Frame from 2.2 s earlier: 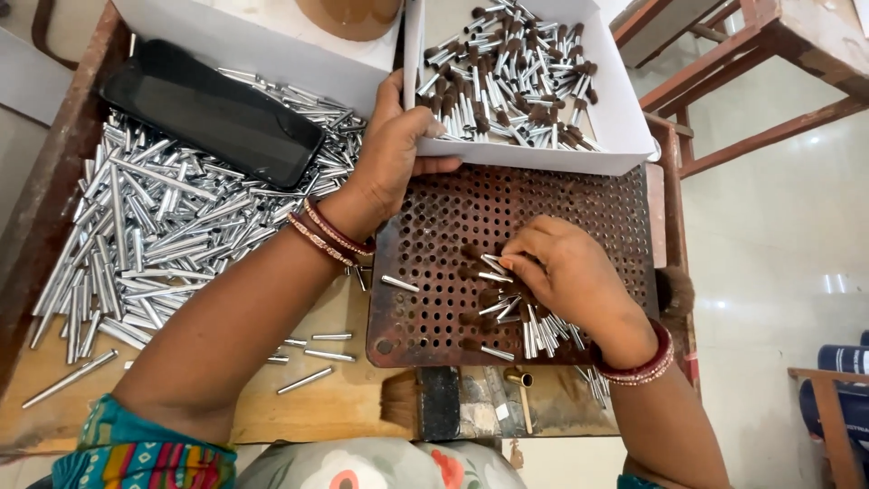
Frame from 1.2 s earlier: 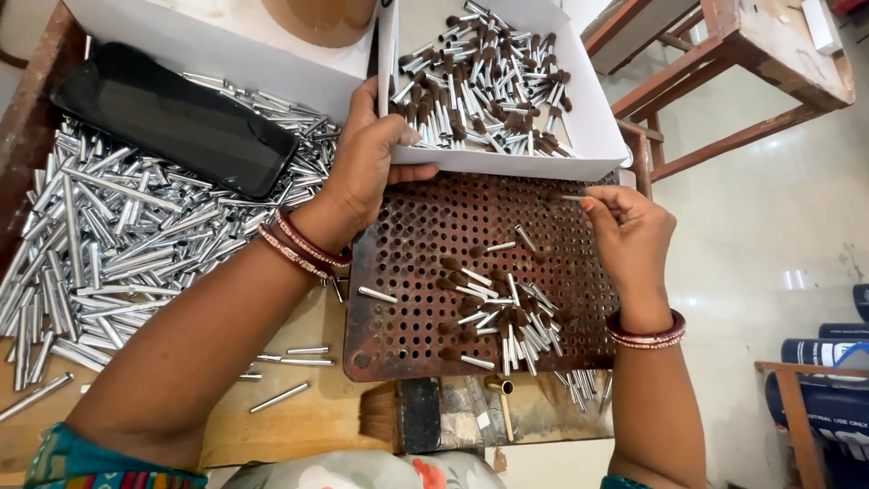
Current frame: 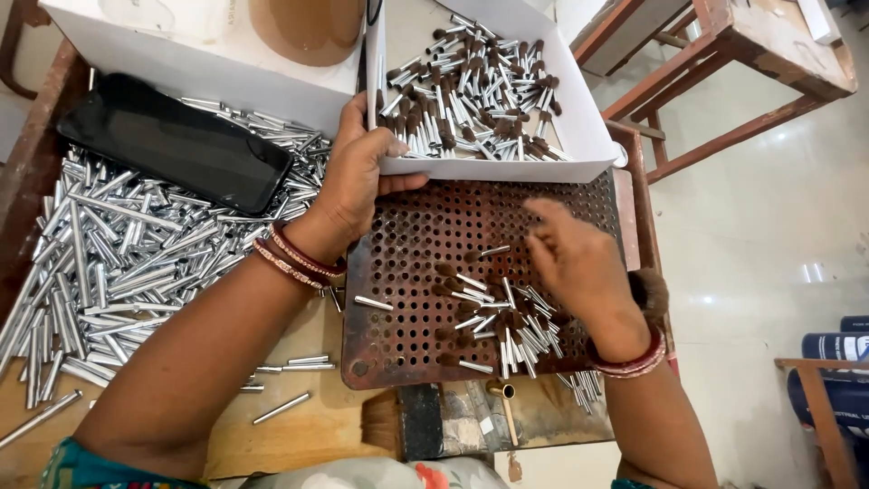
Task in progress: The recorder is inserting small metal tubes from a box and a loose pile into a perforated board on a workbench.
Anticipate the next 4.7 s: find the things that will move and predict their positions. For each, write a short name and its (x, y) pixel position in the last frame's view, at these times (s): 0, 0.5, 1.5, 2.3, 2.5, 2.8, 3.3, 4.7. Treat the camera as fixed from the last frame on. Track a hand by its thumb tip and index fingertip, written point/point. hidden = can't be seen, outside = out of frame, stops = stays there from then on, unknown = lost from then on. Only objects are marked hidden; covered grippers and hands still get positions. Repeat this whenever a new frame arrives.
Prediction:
white cardboard box of brush heads: (482, 88) (481, 89) (485, 78) (480, 78) (479, 77) (482, 72) (479, 75) (459, 85)
metal tube with brown bristles: (542, 223) (563, 201) hidden hidden hidden hidden hidden hidden
metal tube with brown bristles: (489, 253) (489, 253) (506, 243) (558, 206) hidden hidden hidden hidden
metal tube with brown bristles: hidden hidden hidden hidden hidden hidden (534, 266) (455, 198)
right hand: (536, 235)/(538, 206) (582, 198)/(578, 198) (526, 246)/(529, 237) (577, 197)/(577, 196) (559, 192)/(577, 200) (530, 190)/(562, 206) (536, 281)/(538, 260) (467, 192)/(474, 189)

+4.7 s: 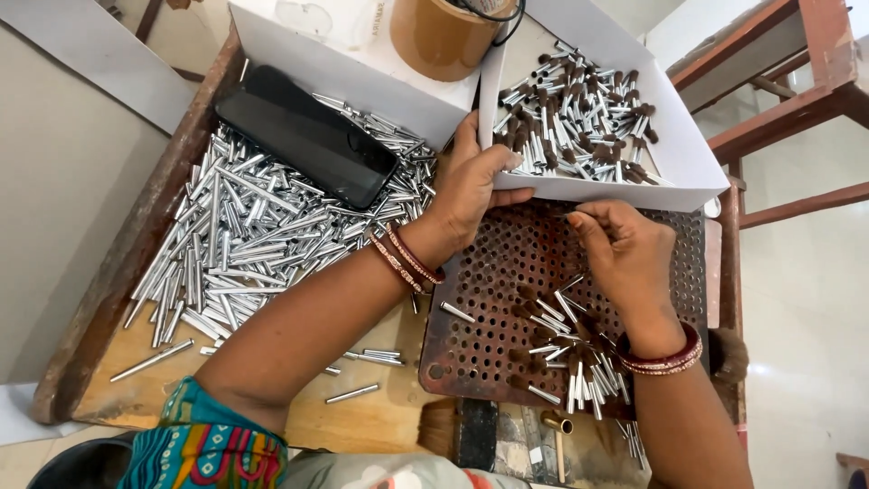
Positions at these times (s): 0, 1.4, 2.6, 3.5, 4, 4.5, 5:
white cardboard box of brush heads: (592, 111) (638, 111) (664, 102) (657, 93) (658, 96) (667, 91) (665, 90)
metal tube with brown bristles: (570, 284) (579, 231) hidden hidden hidden hidden hidden
metal tube with brown bristles: hidden hidden hidden (552, 294) (548, 280) (592, 217) (577, 219)
left hand: (514, 155)/(500, 116) (534, 160)/(519, 110) (541, 160)/(527, 84) (534, 156)/(515, 80) (535, 153)/(515, 77) stops
right hand: (575, 211)/(581, 210) (603, 232)/(601, 222) (567, 293)/(562, 267) (579, 203)/(586, 197) (558, 292)/(555, 269) (614, 222)/(614, 210) (592, 204)/(606, 214)

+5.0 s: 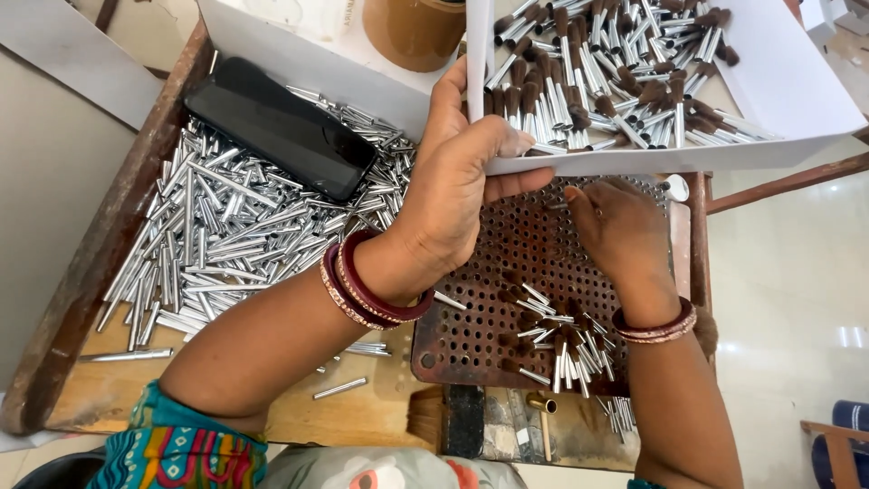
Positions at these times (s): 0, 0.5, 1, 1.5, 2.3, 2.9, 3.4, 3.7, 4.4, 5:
metal tube with brown bristles: (531, 291) (523, 280) (544, 226) (531, 209) hidden hidden hidden hidden hidden hidden
metal tube with brown bristles: hidden hidden (535, 297) (535, 297) (535, 297) (532, 263) (530, 264) (545, 248) hidden hidden
right hand: (571, 191)/(585, 200) (543, 294)/(542, 279) (565, 231)/(565, 224) (547, 199)/(555, 204) (538, 211)/(546, 211) (543, 274)/(545, 263) (549, 268)/(551, 256) (552, 260)/(556, 253) (529, 205)/(549, 208) (529, 299)/(526, 282)

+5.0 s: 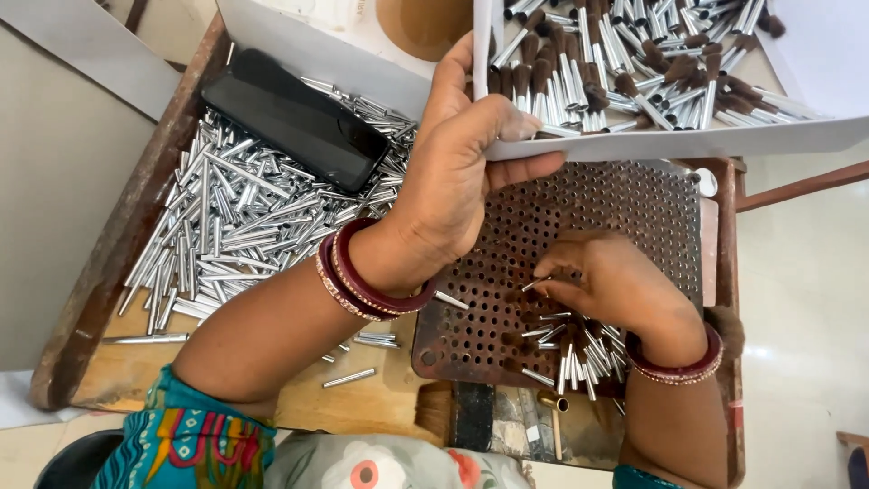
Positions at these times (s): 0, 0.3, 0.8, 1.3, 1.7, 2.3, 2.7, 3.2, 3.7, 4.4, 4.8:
white cardboard box of brush heads: (665, 54) (667, 60) (668, 69) (665, 77) (664, 77) (665, 74) (663, 73) (666, 70) (683, 57) (676, 51) (665, 49)
metal tube with brown bristles: (532, 285) (544, 250) (555, 221) hidden hidden hidden hidden hidden hidden hidden hidden
metal tube with brown bristles: hidden hidden (556, 293) (556, 293) (564, 298) (571, 228) (568, 219) (552, 221) hidden hidden hidden
metal tube with brown bristles: hidden hidden hidden hidden hidden (568, 256) (568, 256) (568, 256) (568, 256) (567, 206) (549, 207)
right hand: (543, 296)/(541, 277) (561, 265)/(558, 253) (574, 221)/(573, 208) (528, 227)/(564, 227) (579, 312)/(577, 286) (581, 254)/(586, 246) (592, 216)/(592, 202) (565, 206)/(582, 210) (564, 211)/(588, 221) (592, 211)/(596, 205) (576, 197)/(583, 198)

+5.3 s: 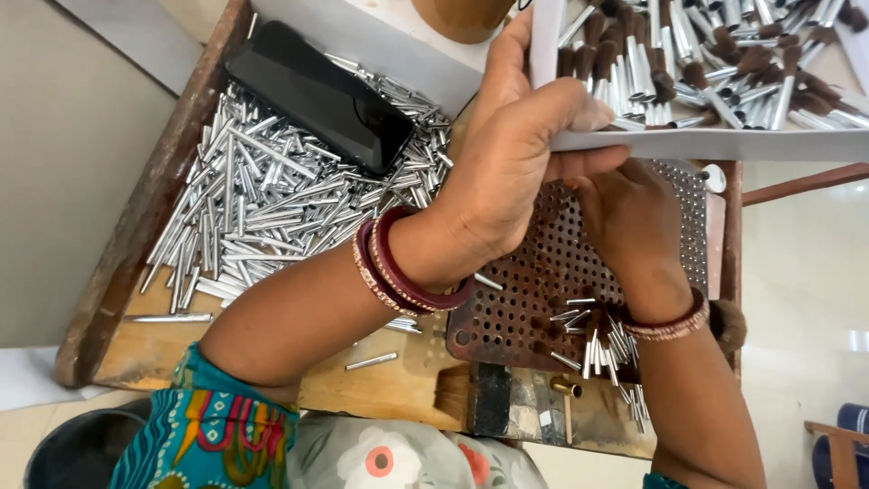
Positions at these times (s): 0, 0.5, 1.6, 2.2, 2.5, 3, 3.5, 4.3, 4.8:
white cardboard box of brush heads: (706, 52) (743, 76) (778, 98) (759, 83) (746, 91) (759, 103) (743, 105) (742, 92) (743, 87)
metal tube with brown bristles: (489, 281) hidden (608, 243) hidden hidden hidden hidden hidden hidden
metal tube with brown bristles: hidden hidden hidden hidden hidden hidden (581, 300) (589, 247) (594, 253)
metal tube with brown bristles: hidden hidden hidden hidden hidden hidden (582, 314) (578, 275) (578, 275)
metal tube with brown bristles: hidden hidden hidden hidden hidden hidden (568, 313) (547, 266) (547, 266)
left hand: (585, 102)/(562, 13) (597, 113)/(580, 22) (584, 116)/(581, 18) (592, 117)/(579, 21) (588, 118)/(576, 26) (581, 115)/(581, 30) (583, 115)/(575, 25) (588, 119)/(577, 29) (593, 121)/(573, 23)
right hand: (567, 188)/(578, 189) (476, 319)/(478, 274) (635, 245)/(639, 239) (569, 223)/(594, 224) (558, 221)/(592, 223) (549, 210)/(585, 223) (593, 329)/(592, 295) (602, 258)/(604, 242) (610, 267)/(617, 262)

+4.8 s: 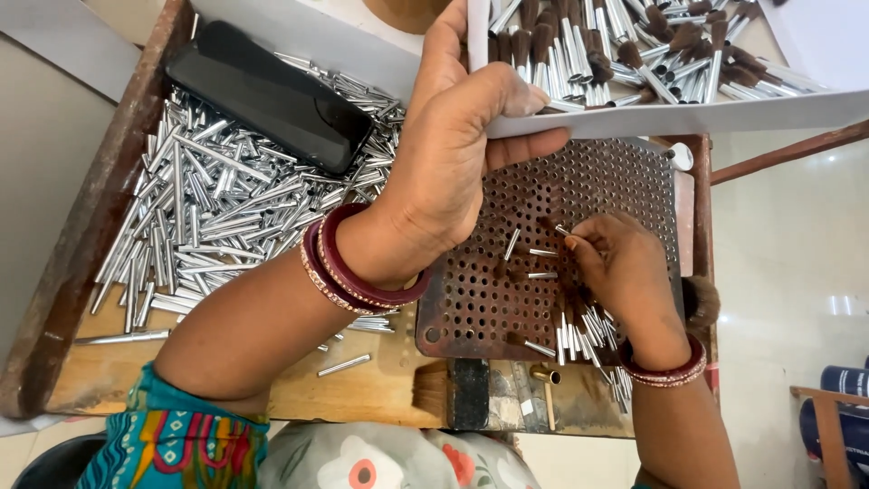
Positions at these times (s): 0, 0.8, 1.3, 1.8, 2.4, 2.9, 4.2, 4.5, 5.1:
metal tube with brown bristles: (558, 228) (538, 213) hidden hidden hidden hidden hidden hidden hidden
metal tube with brown bristles: (543, 253) (543, 253) (543, 253) (565, 214) hidden hidden hidden hidden hidden
metal tube with brown bristles: (539, 276) (539, 276) (539, 276) (539, 276) (539, 276) (539, 276) (539, 276) (550, 248) (568, 228)
right hand: (574, 241)/(581, 235) (558, 207)/(563, 201) (525, 207)/(552, 209) (581, 220)/(586, 214) (545, 195)/(568, 203) (532, 246)/(523, 235) (557, 245)/(562, 233) (562, 267)/(567, 256) (570, 249)/(580, 244)

